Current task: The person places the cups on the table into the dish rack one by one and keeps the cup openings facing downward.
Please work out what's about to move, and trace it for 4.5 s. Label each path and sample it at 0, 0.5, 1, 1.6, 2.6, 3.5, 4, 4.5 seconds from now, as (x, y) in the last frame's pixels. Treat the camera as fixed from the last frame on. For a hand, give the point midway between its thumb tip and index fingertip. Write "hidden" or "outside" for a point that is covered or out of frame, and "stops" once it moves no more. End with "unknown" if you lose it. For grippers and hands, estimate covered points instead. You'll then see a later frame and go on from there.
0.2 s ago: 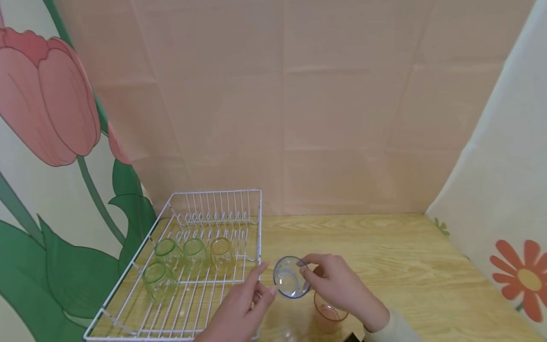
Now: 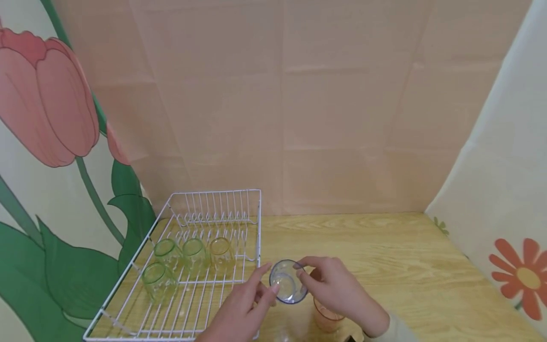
clear blue cup: (288, 282) (285, 284) (283, 284) (287, 284) (285, 279) (280, 272) stops
right hand: (308, 271) (305, 274) (305, 268) (308, 265) (306, 264) (301, 265) stops

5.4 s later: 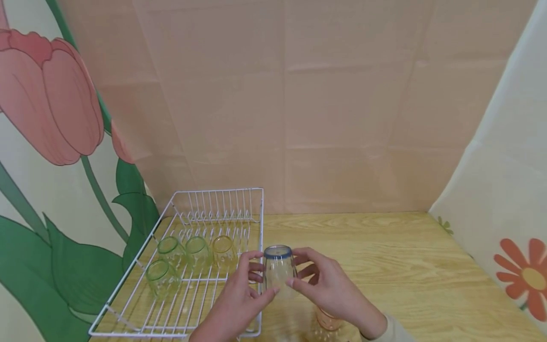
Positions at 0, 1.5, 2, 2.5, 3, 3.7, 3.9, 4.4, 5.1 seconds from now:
clear blue cup: (279, 271) (275, 273) (276, 273) (278, 275) (278, 276) (264, 275) (254, 273) (236, 266) (221, 261)
left hand: (286, 269) (288, 265) (291, 268) (294, 271) (295, 272) (280, 271) (270, 269) (250, 261) (234, 258)
right hand: (301, 267) (297, 273) (296, 272) (296, 276) (294, 278) (297, 280) stops

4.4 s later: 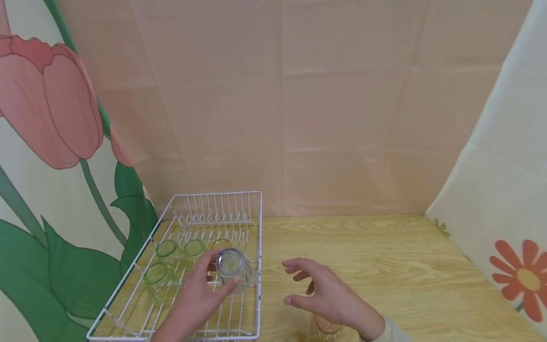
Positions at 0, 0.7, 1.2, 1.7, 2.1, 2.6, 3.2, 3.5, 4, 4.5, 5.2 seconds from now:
clear blue cup: (234, 269) (219, 263) (209, 262) (201, 259) (199, 262) (197, 270) (194, 278) stops
left hand: (248, 264) (233, 260) (222, 260) (214, 257) (209, 262) (208, 267) (205, 275) (204, 278) (202, 276) (201, 274) (218, 259)
right hand: (296, 281) (297, 281) (299, 280) (300, 278) (300, 278) (300, 278) (299, 279) (299, 280) (299, 280) (300, 280) (316, 280)

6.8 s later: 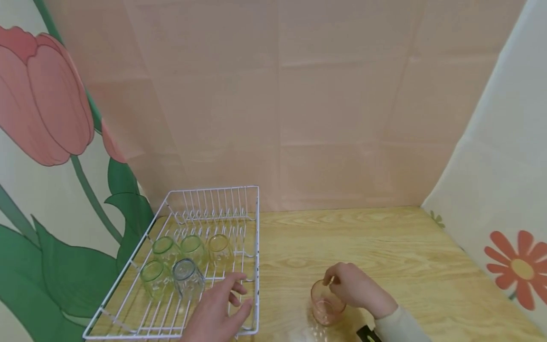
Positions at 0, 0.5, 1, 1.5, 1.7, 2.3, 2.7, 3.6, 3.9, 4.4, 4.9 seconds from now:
clear pinkish-orange cup: (327, 301) (318, 292) (305, 281) (297, 279) (294, 280) (289, 274) (283, 268) (277, 269) (276, 269) (279, 271) (283, 274)
left hand: (267, 290) (282, 290) (295, 283) (298, 280) (303, 285) (295, 276) (289, 271) (281, 262) (280, 263) (281, 263) (286, 267)
right hand: (344, 287) (335, 281) (321, 269) (313, 267) (312, 267) (307, 262) (302, 261) (297, 272) (297, 272) (300, 265) (308, 251)

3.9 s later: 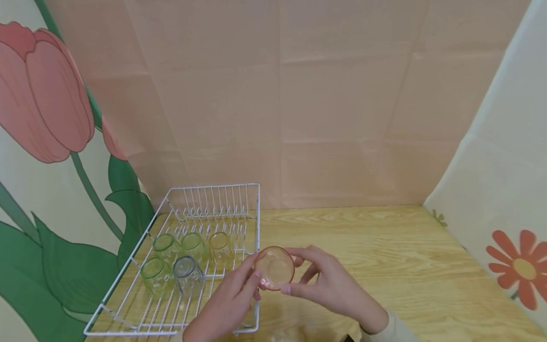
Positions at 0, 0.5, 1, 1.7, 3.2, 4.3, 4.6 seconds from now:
right hand: (297, 270) (300, 263) (309, 249) (308, 251) (301, 262) (296, 267) (296, 268)

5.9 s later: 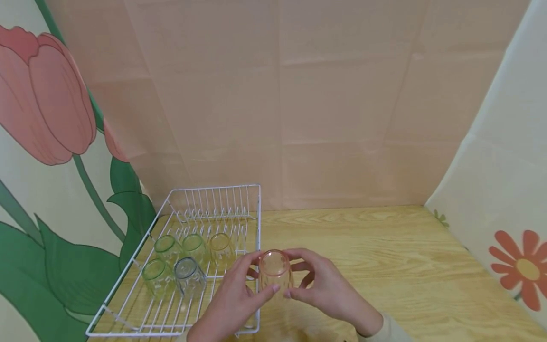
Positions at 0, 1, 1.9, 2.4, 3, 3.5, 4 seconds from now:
clear pinkish-orange cup: (275, 271) (258, 263) (223, 257) (219, 266) (218, 271) (220, 274) (219, 276)
left hand: (288, 270) (269, 261) (233, 260) (229, 269) (227, 272) (229, 275) (227, 277)

